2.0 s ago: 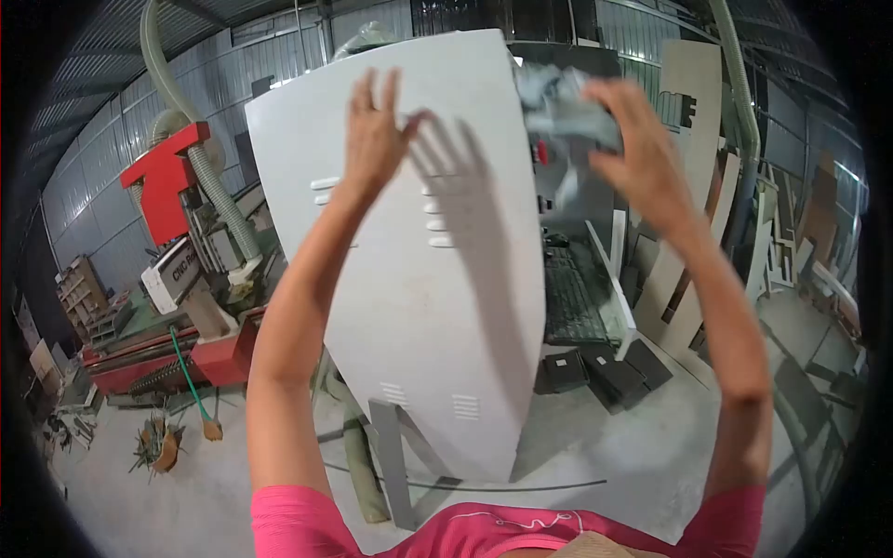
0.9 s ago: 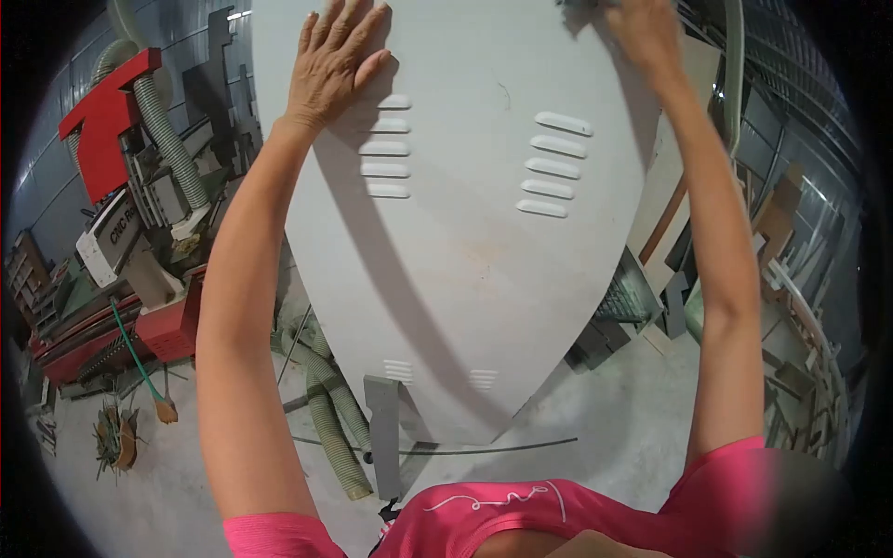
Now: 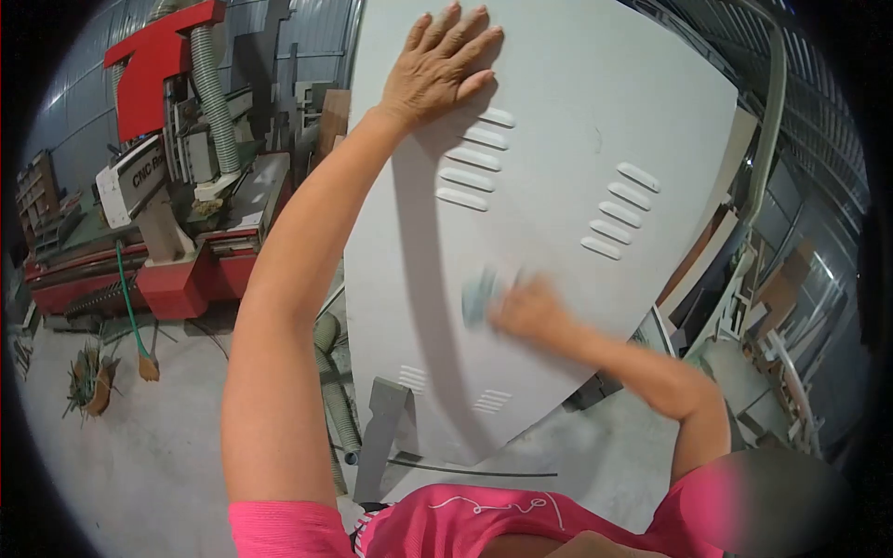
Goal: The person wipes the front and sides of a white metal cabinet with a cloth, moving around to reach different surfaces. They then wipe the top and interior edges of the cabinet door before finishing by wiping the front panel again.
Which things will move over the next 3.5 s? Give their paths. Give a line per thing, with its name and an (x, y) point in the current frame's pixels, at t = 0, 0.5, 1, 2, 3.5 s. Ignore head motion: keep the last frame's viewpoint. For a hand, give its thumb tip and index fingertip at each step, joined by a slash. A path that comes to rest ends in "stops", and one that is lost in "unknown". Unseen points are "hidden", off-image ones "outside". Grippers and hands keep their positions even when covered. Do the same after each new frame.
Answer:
light blue-grey cloth: (484, 299) (550, 45) (514, 48) (358, 328) (460, 313)
left hand: (490, 74)/(494, 26) (466, 65)/(467, 22) (446, 74)/(446, 29) (366, 32)/(345, 2) (476, 49)/(454, 6)
right hand: (524, 305)/(514, 301) (591, 73)/(572, 37) (555, 63)/(533, 33) (381, 331)/(384, 329) (489, 301)/(480, 292)

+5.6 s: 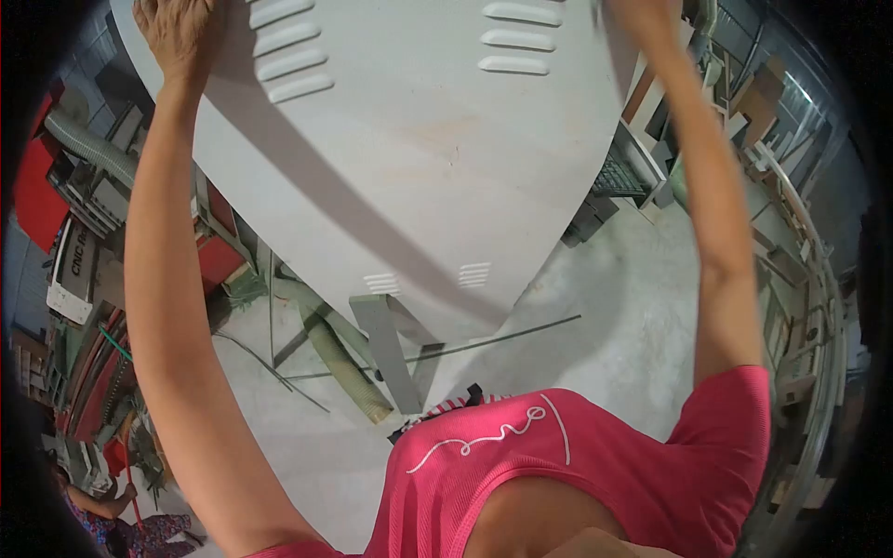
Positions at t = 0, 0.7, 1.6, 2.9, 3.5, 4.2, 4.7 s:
light blue-grey cloth: (600, 11) hidden (537, 95) hidden outside (303, 163) (281, 169)

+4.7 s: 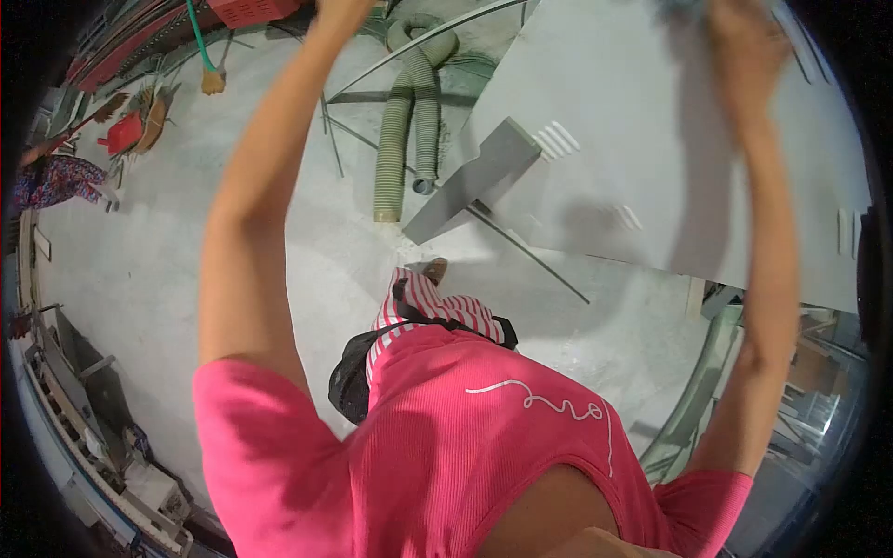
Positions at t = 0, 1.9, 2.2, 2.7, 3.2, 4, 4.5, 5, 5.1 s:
light blue-grey cloth: (684, 7) hidden outside hidden hidden hidden hidden hidden hidden
left hand: outside (321, 58)/(319, 63) (307, 95)/(309, 89) (325, 84)/(331, 82) (337, 29)/(341, 31) (349, 30)/(351, 33) unknown

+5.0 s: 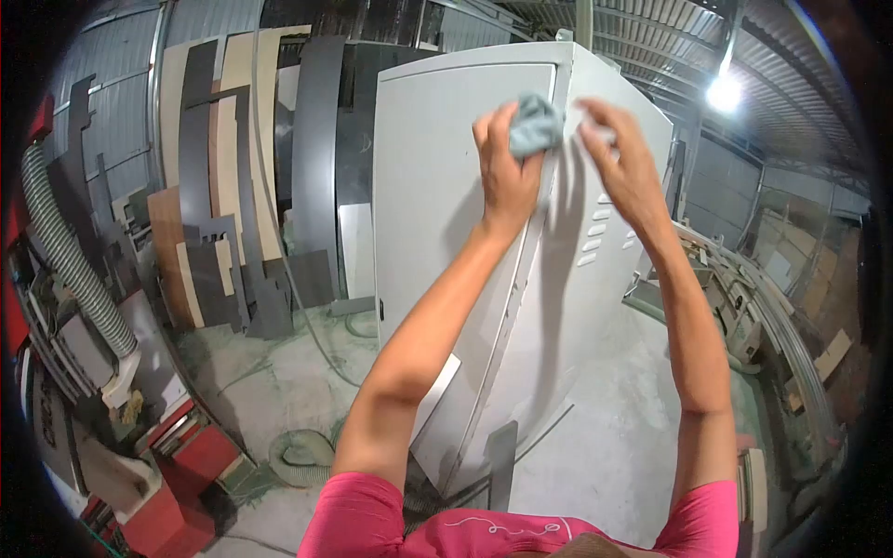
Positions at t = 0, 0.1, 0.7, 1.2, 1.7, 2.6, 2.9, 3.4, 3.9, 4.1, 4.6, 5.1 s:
light blue-grey cloth: (533, 127) (540, 60) (497, 144) (473, 278) (484, 132) (428, 291) (454, 80) (422, 250) (434, 190) (408, 282) (430, 172) (408, 93)
left hand: (537, 145)/(515, 103) (539, 77)/(517, 43) (497, 160)/(483, 130) (479, 281)/(469, 251) (488, 148)/(473, 122) (436, 299)/(432, 276) (461, 87)/(450, 58) (425, 260)/(418, 236) (441, 205)/(434, 177) (409, 295)/(401, 274) (444, 182)/(433, 157) (430, 78)/(420, 61)
right hand: (582, 131)/(583, 106) (585, 78)/(598, 50) (558, 69)/(568, 45) (554, 69)/(569, 39) (547, 69)/(565, 41) (549, 70)/(567, 41) (555, 72)/(569, 44) (546, 71)/(568, 41) (549, 75)/(569, 45) (550, 74)/(570, 43) (552, 75)/(578, 47) (568, 73)/(594, 46)

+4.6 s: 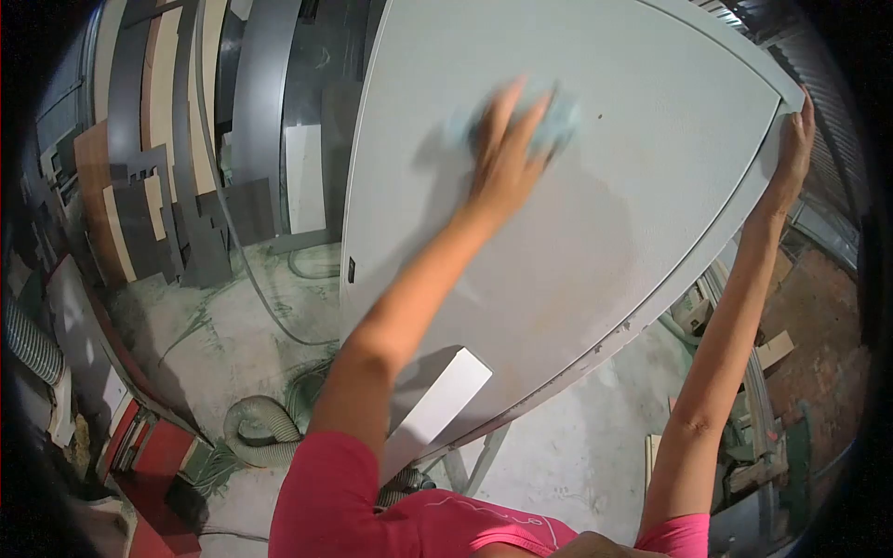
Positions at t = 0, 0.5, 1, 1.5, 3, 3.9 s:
light blue-grey cloth: (527, 123) outside (393, 231) (414, 48) hidden (740, 244)
left hand: (546, 145)/(545, 101) outside (405, 227)/(387, 214) (439, 45)/(421, 29) unknown

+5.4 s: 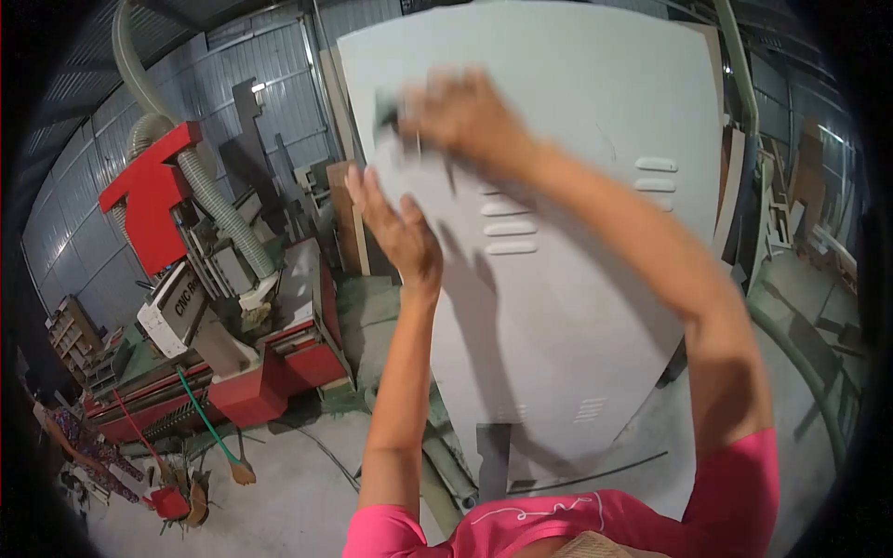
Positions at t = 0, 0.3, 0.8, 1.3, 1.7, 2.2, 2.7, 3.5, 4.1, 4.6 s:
light blue-grey cloth: (399, 120) (521, 175) (542, 16) (573, 82) (588, 292) (634, 98) hidden hidden (681, 152) (618, 303)
left hand: (407, 195)/(373, 167) (453, 176)/(428, 142) (457, 174)/(432, 141) (454, 174)/(430, 140) (459, 177)/(436, 143) (462, 177)/(437, 144) unknown
right hand: (433, 139)/(414, 129) (550, 204)/(529, 187) (571, 54)/(542, 31) (607, 108)/(594, 92) (599, 285)/(577, 288) (659, 121)/(635, 97) unknown

